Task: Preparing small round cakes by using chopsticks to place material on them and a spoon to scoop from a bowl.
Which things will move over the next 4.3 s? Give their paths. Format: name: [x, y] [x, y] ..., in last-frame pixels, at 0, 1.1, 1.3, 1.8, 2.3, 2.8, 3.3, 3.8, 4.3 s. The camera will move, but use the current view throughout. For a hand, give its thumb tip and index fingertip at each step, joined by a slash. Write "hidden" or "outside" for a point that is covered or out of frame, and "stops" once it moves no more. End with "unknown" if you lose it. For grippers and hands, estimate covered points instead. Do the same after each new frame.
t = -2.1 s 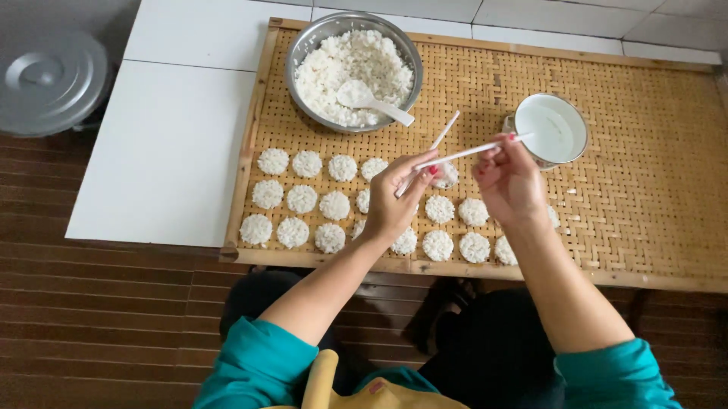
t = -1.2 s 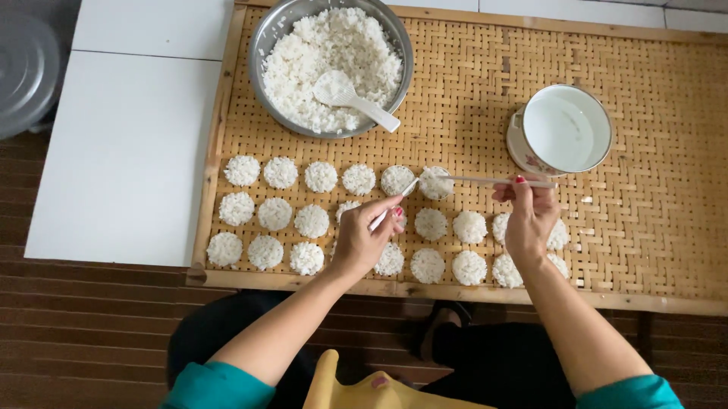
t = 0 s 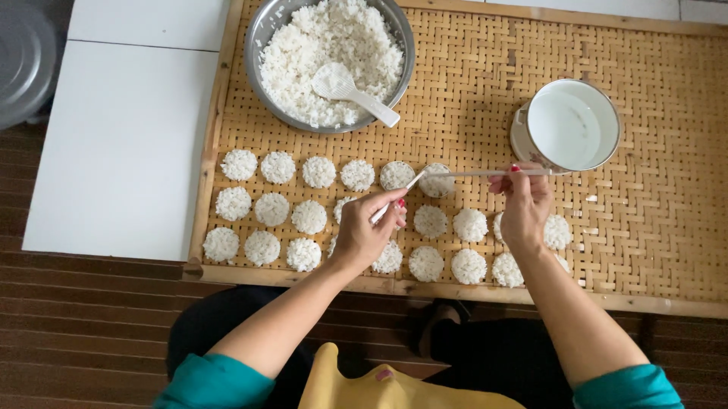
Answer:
white chopstick: [489, 173] [489, 180] [502, 178] [500, 181] [503, 186] [493, 183] [499, 182] [489, 181] [501, 178]
right hand: [517, 166]/[509, 166] [517, 171]/[510, 172] [537, 170]/[532, 170] [530, 175]/[527, 175] [533, 175]/[530, 177] [517, 176]/[514, 177] [527, 172]/[522, 174] [515, 176]/[510, 176] [530, 169]/[527, 169]

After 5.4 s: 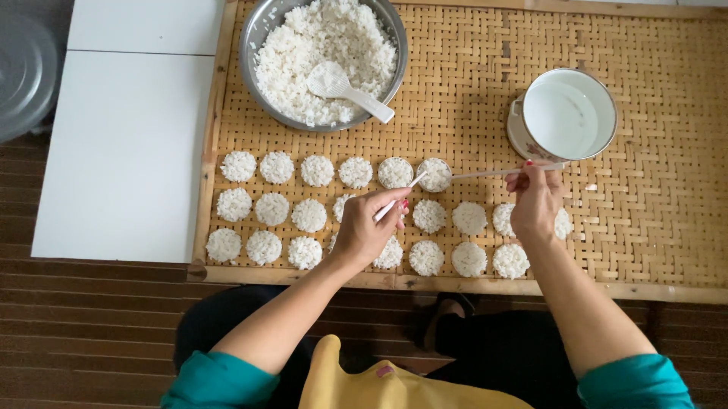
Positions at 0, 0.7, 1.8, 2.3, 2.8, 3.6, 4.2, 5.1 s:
white chopstick: [505, 172] [500, 169] [491, 163] [490, 162] [496, 165] [483, 170] [498, 167] [500, 172]
right hand: [530, 163]/[526, 164] [529, 159]/[526, 159] [518, 155]/[517, 156] [519, 155]/[514, 154] [524, 154]/[520, 156] [504, 159]/[502, 160] [524, 152]/[520, 155] [519, 160]/[516, 162]

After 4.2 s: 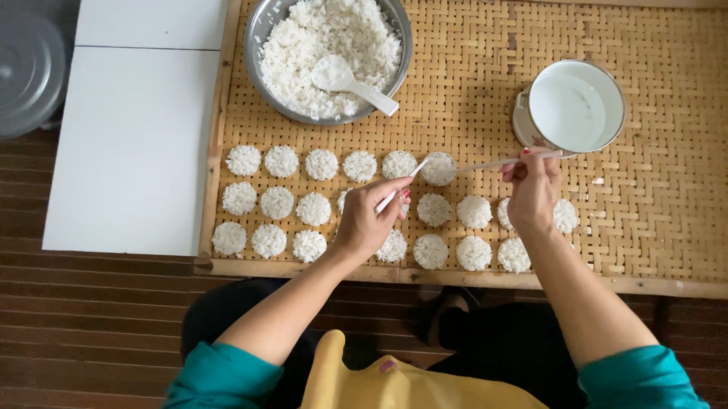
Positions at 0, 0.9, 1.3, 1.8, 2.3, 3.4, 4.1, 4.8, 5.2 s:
right hand: [529, 148]/[526, 151] [525, 156]/[521, 158] [525, 159]/[522, 161] [540, 152]/[539, 154] [541, 152]/[542, 153] [532, 145]/[531, 146] [530, 147]/[529, 147] [525, 146]/[525, 146] [524, 148]/[521, 148]

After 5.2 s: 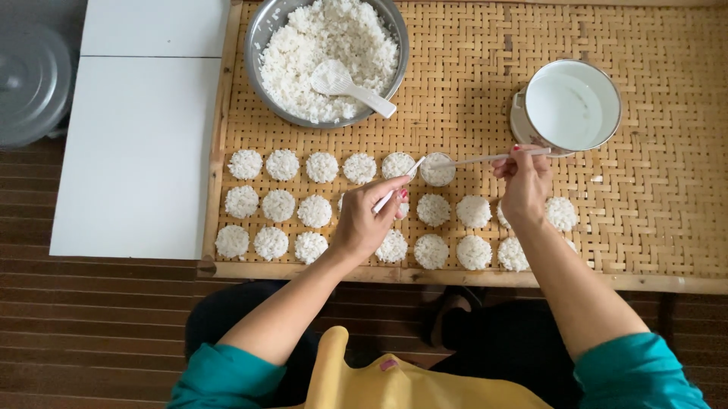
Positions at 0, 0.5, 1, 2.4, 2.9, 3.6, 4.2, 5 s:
white chopstick: [399, 184] [399, 183] [398, 183] [399, 182] [398, 181] [398, 181] [398, 180] [380, 163]
white chopstick: [490, 158] [496, 157] [502, 157] [506, 157] [490, 160] [498, 160] [503, 162] [487, 160]
left hand: [399, 193]/[411, 176] [397, 193]/[410, 175] [397, 193]/[410, 175] [398, 193]/[409, 174] [398, 192]/[409, 173] [398, 192]/[410, 176] [396, 191]/[409, 174] [382, 173]/[390, 153]
right hand: [519, 147]/[515, 147] [523, 147]/[523, 147] [528, 145]/[526, 146] [531, 145]/[530, 147] [516, 146]/[513, 149] [521, 145]/[517, 147] [527, 146]/[524, 149] [514, 148]/[509, 152]

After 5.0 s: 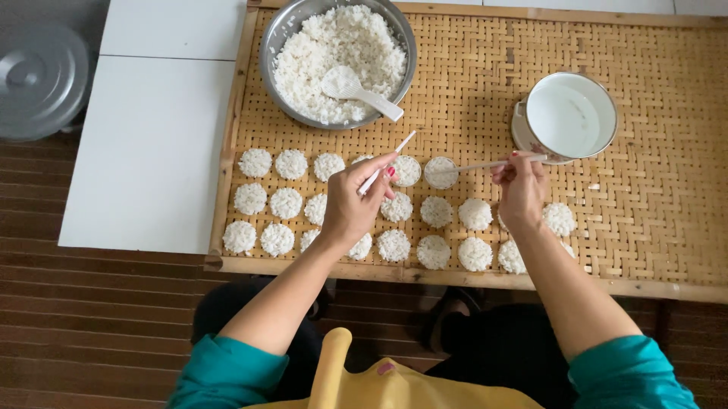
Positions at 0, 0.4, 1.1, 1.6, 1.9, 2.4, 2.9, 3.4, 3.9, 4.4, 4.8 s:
white chopstick: [388, 161] [379, 157] [364, 146] [284, 128] [277, 132] [281, 135] stops
white chopstick: [489, 165] [496, 166] [432, 137] [306, 138] [297, 142] [300, 140] stops
small ring mold: [441, 173] [441, 173] [441, 173] [441, 173] [405, 168] [406, 166] [405, 168] [406, 166] [404, 167] [403, 165] [417, 152]
left hand: [390, 171]/[398, 152] [379, 166]/[389, 145] [377, 161]/[374, 134] [273, 144]/[294, 131] [266, 144]/[286, 134] [272, 141]/[291, 130] stops
right hand: [515, 153]/[511, 157] [517, 155]/[514, 158] [468, 145]/[460, 140] [415, 176]/[395, 149] [415, 187]/[383, 153] [407, 187]/[391, 150] [405, 189]/[384, 146] [409, 185]/[386, 147] [406, 183]/[384, 141] [401, 181]/[385, 139] [414, 170]/[408, 123]

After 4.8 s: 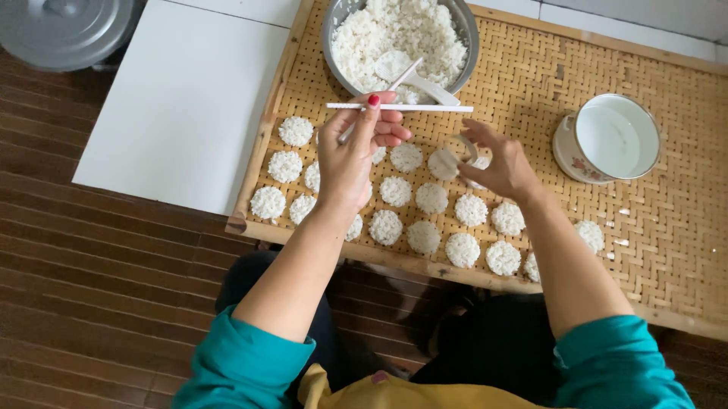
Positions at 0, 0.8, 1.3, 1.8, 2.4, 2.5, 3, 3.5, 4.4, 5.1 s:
white chopstick: [381, 99] [390, 96] [393, 94] [398, 90] [389, 91] [383, 90] [362, 92] [346, 105] [337, 86] [288, 45]
white chopstick: [399, 107] [404, 105] [407, 104] [413, 99] [404, 100] [398, 100] [376, 100] [362, 113] [357, 88] [305, 54]
small ring mold: [460, 151] [506, 175] stops
white floral enamel mug: [609, 139] [609, 139] [602, 130] [597, 129] [570, 87] [567, 87] [561, 88] stops
white plastic rice spoon: [413, 78] [413, 78] [413, 78] [413, 78] [413, 78] [413, 78] [413, 78] [413, 78] [413, 78] [399, 66]
left hand: [373, 101]/[391, 96] [379, 99]/[397, 96] [382, 98]/[399, 94] [391, 97]/[404, 92] [379, 95]/[395, 91] [373, 95]/[389, 90] [352, 97]/[367, 90] [342, 114]/[354, 105] [344, 101]/[350, 79] [318, 62]/[318, 57]
right hand: [460, 166]/[464, 120] [496, 192]/[509, 160] [561, 153]/[567, 143] [586, 163]/[589, 160] [555, 122]/[558, 124] [558, 119]/[561, 121] [550, 95]/[547, 91] [589, 71]/[571, 72] [569, 82]/[567, 69] [415, 88]/[416, 81]

